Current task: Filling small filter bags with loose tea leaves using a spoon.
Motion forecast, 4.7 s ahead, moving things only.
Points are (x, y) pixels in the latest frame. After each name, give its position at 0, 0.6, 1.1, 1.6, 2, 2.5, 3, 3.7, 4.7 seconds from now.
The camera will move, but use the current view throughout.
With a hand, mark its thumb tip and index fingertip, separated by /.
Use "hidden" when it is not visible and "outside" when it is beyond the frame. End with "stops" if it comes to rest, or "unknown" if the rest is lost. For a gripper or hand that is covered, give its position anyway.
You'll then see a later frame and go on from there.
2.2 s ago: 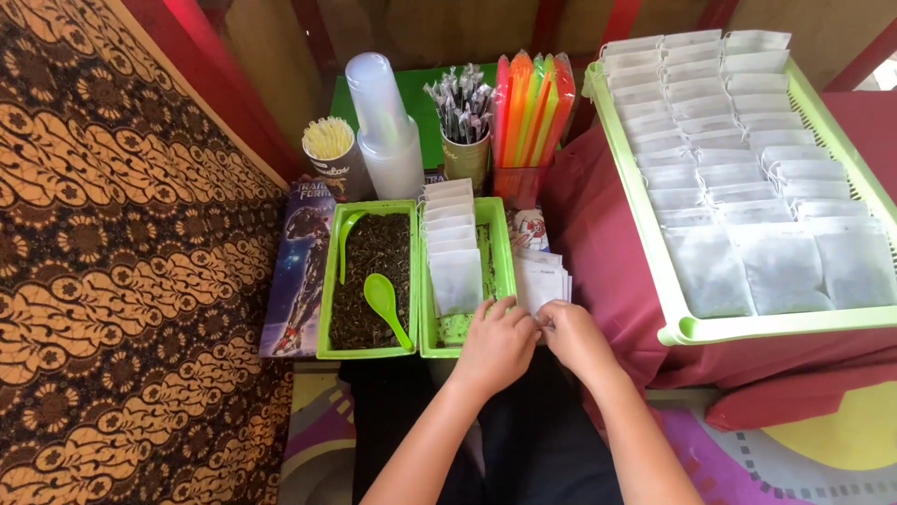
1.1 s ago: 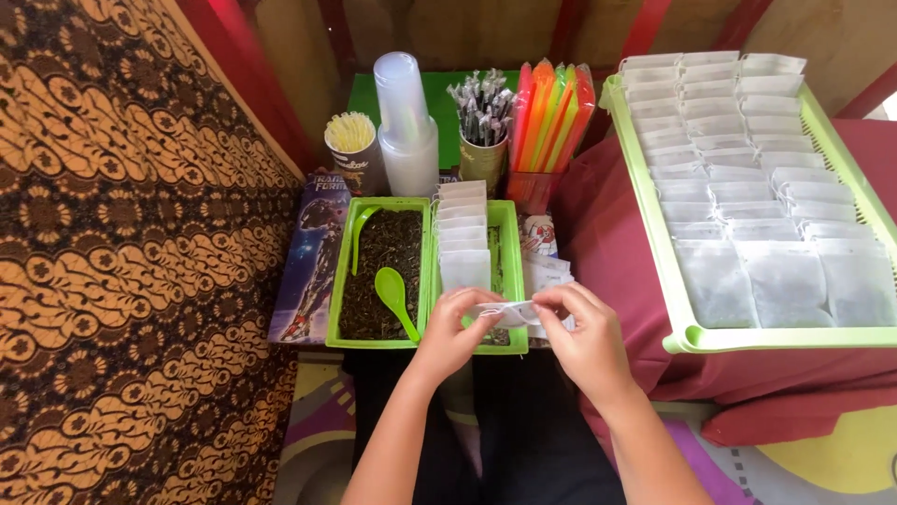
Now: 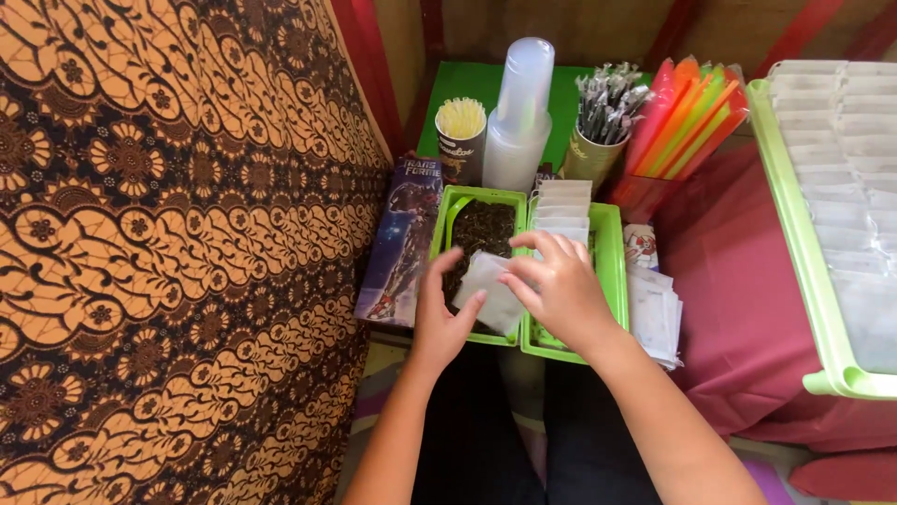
white filter bag: (489, 292) (475, 286) (478, 290) (465, 279) (424, 274) (431, 277) (434, 277) stops
green plastic spoon: (492, 290) (492, 290) (492, 290) (492, 290) (492, 290) (496, 293) (492, 282) (512, 285) (513, 285)
left hand: (482, 293)/(458, 251) (499, 308)/(450, 254) (498, 314)/(471, 262) (495, 306)/(460, 256) (452, 280)/(428, 255) (456, 284)/(424, 252) (460, 282)/(426, 252) (462, 285)/(428, 255) (462, 290)/(430, 258)
right hand: (507, 278)/(514, 278) (470, 314)/(482, 296) (474, 313)/(499, 307) (446, 305)/(480, 301) (491, 334)/(512, 325) (503, 296)/(496, 289) (494, 294)/(490, 285) (527, 290)/(521, 284) (541, 285)/(531, 283)

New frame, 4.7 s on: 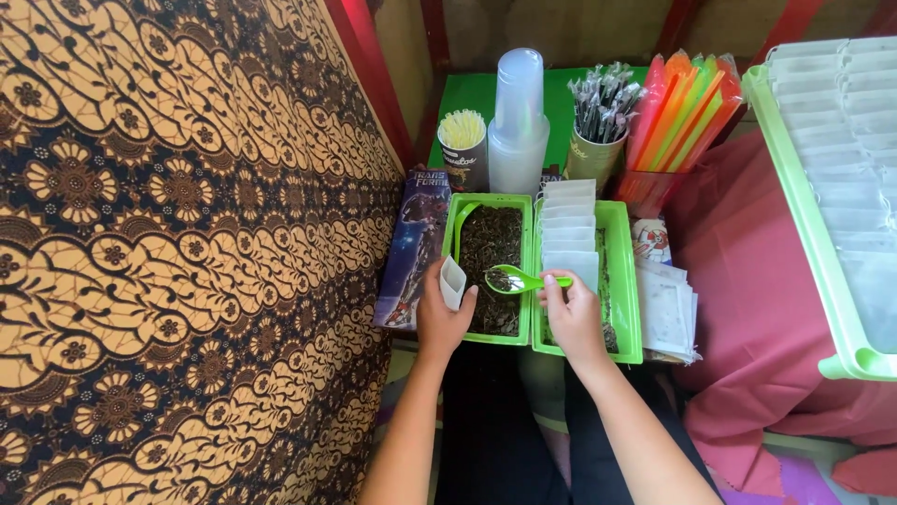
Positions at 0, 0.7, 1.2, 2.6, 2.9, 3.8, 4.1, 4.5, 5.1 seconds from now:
white filter bag: (451, 283) (458, 284) (465, 294) (445, 288) (440, 287) (433, 286) (432, 286) (437, 288) (440, 288)
green plastic spoon: (523, 282) (514, 273) (499, 281) (506, 295) (493, 303) (494, 294) (474, 306) (510, 283) (493, 289)
left hand: (474, 291)/(441, 263) (481, 296)/(449, 261) (480, 306)/(455, 263) (465, 289)/(441, 270) (458, 290)/(440, 271) (447, 294)/(435, 273) stops
right hand: (550, 280)/(540, 279) (552, 263)/(535, 265) (516, 286)/(506, 280) (516, 311)/(510, 302) (506, 316)/(497, 309) (522, 310)/(502, 309) (504, 322)/(482, 320) (539, 308)/(519, 294) (511, 312)/(502, 304)

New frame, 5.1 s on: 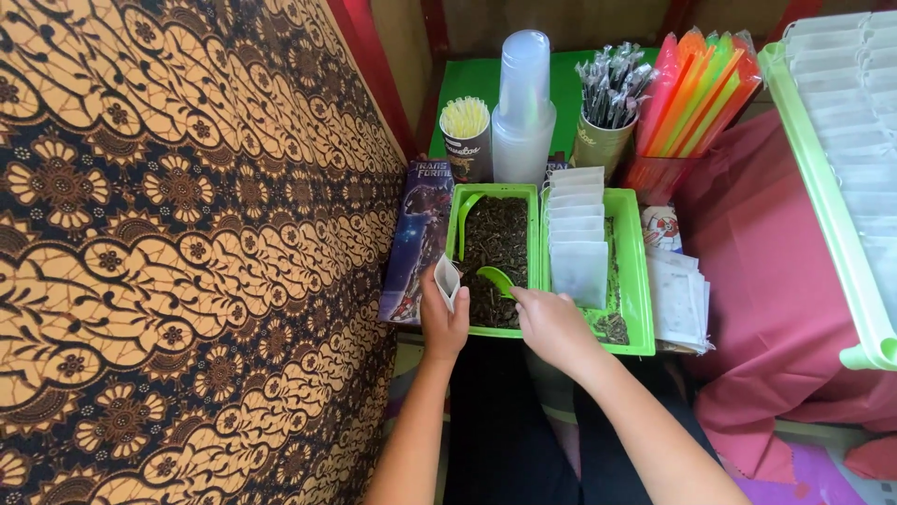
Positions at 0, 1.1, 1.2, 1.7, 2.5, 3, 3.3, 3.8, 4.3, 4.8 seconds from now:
white filter bag: (447, 282) (455, 284) (455, 283) (458, 282) (463, 287) (466, 290) stops
green plastic spoon: (500, 282) (521, 282) (522, 281) (525, 278) (505, 271) (510, 281) (503, 289) stops
left hand: (461, 290)/(443, 268) (476, 287)/(446, 262) (475, 288)/(446, 262) (476, 289)/(448, 262) (485, 291)/(452, 261) (485, 300)/(458, 262) (487, 306)/(468, 264) (487, 308)/(472, 272) (486, 299)/(468, 269) (489, 300)/(469, 270)
right hand: (520, 305)/(510, 296) (562, 275)/(543, 283) (566, 273)/(547, 283) (570, 270)/(549, 283) (547, 262)/(528, 276) (540, 274)/(530, 288) (522, 281)/(517, 298) (496, 320)/(488, 319) (518, 342)/(503, 323) (521, 341)/(506, 323)

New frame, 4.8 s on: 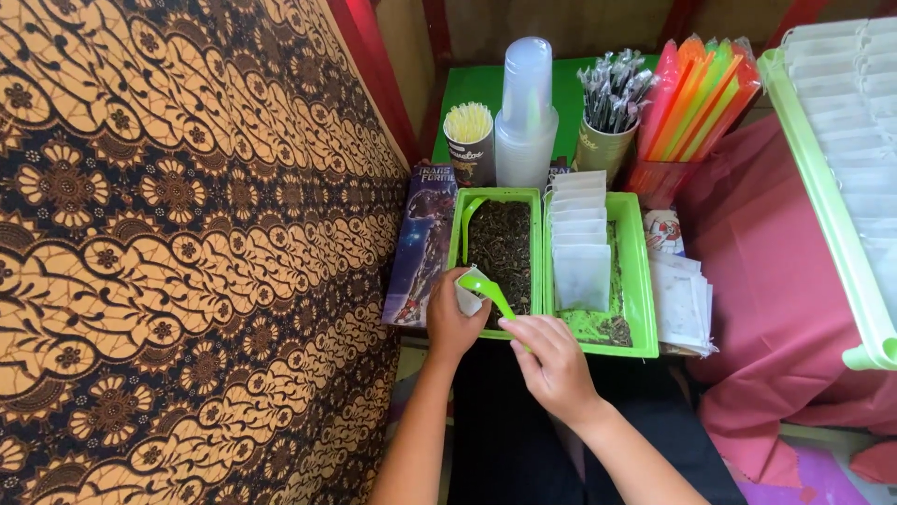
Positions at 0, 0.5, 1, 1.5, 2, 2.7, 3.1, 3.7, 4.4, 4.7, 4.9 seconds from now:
white filter bag: (467, 297) (466, 297) (448, 286) (459, 286) (468, 289) stops
green plastic spoon: (491, 292) (492, 291) (522, 258) (500, 235) (511, 253) (509, 275) (513, 283) (526, 279) (523, 281) (525, 281) (531, 277)
left hand: (487, 302)/(468, 272) (487, 299)/(466, 273) (462, 288)/(443, 273) (473, 288)/(457, 272) (480, 290)/(464, 272) stops
right hand: (515, 342)/(500, 324) (517, 343)/(504, 326) (552, 291)/(540, 273) (515, 264)/(502, 247) (514, 277)/(510, 263) (501, 305)/(504, 291) (534, 281)/(522, 281) (577, 276)/(551, 275) (569, 280)/(544, 281) (579, 276)/(552, 278) (590, 271)/(559, 273)

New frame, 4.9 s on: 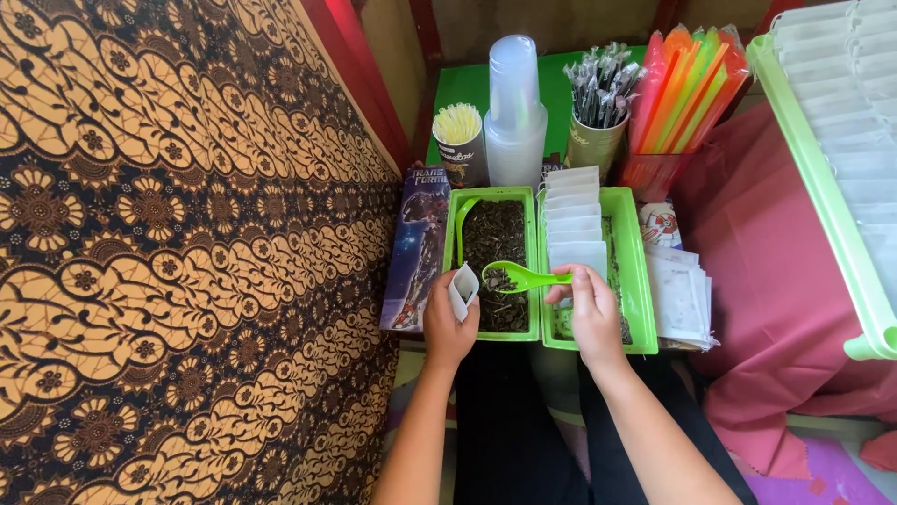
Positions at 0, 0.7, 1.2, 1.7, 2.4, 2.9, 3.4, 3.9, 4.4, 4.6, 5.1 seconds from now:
white filter bag: (462, 290) (464, 291) (463, 296) (463, 296) (459, 288) (441, 289) (544, 287) (605, 276) (592, 286) stops
green plastic spoon: (523, 278) (518, 275) (504, 279) (488, 286) (506, 275) (508, 297) (502, 285) stops
left hand: (474, 298)/(458, 275) (475, 299)/(458, 275) (480, 300)/(458, 272) (481, 301)/(456, 274) (470, 292)/(455, 274) (435, 282)/(442, 273) (553, 306)/(539, 278) (592, 285)/(584, 279) (579, 280)/(572, 267) (582, 287)/(571, 265) (583, 288)/(569, 255)
right hand: (582, 270)/(551, 272) (582, 267)/(550, 268) (546, 287)/(524, 281) (501, 329)/(491, 313) (538, 322)/(520, 300) (527, 334)/(520, 319) (552, 312)/(554, 302) (596, 291)/(596, 277) (588, 292)/(589, 283) (600, 279)/(601, 271) (612, 269)/(613, 269)

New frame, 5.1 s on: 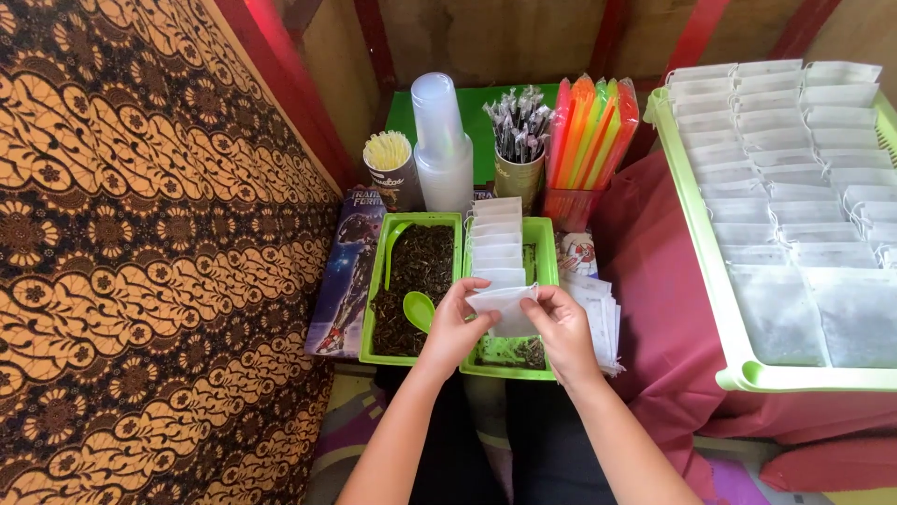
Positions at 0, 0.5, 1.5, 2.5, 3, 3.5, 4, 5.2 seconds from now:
white filter bag: (505, 311) (521, 303) (498, 316) (494, 303) (494, 295) (496, 305) stops
left hand: (497, 317)/(486, 285) (514, 331)/(500, 296) (484, 368)/(486, 350) (485, 368)/(481, 387) (489, 367)/(483, 384) stops
right hand: (523, 299)/(524, 299) (500, 334)/(516, 298) (509, 328)/(514, 288) (500, 338)/(490, 325) (501, 323)/(488, 314) (497, 301)/(497, 287) (501, 258)/(519, 227) (511, 288)/(507, 278)

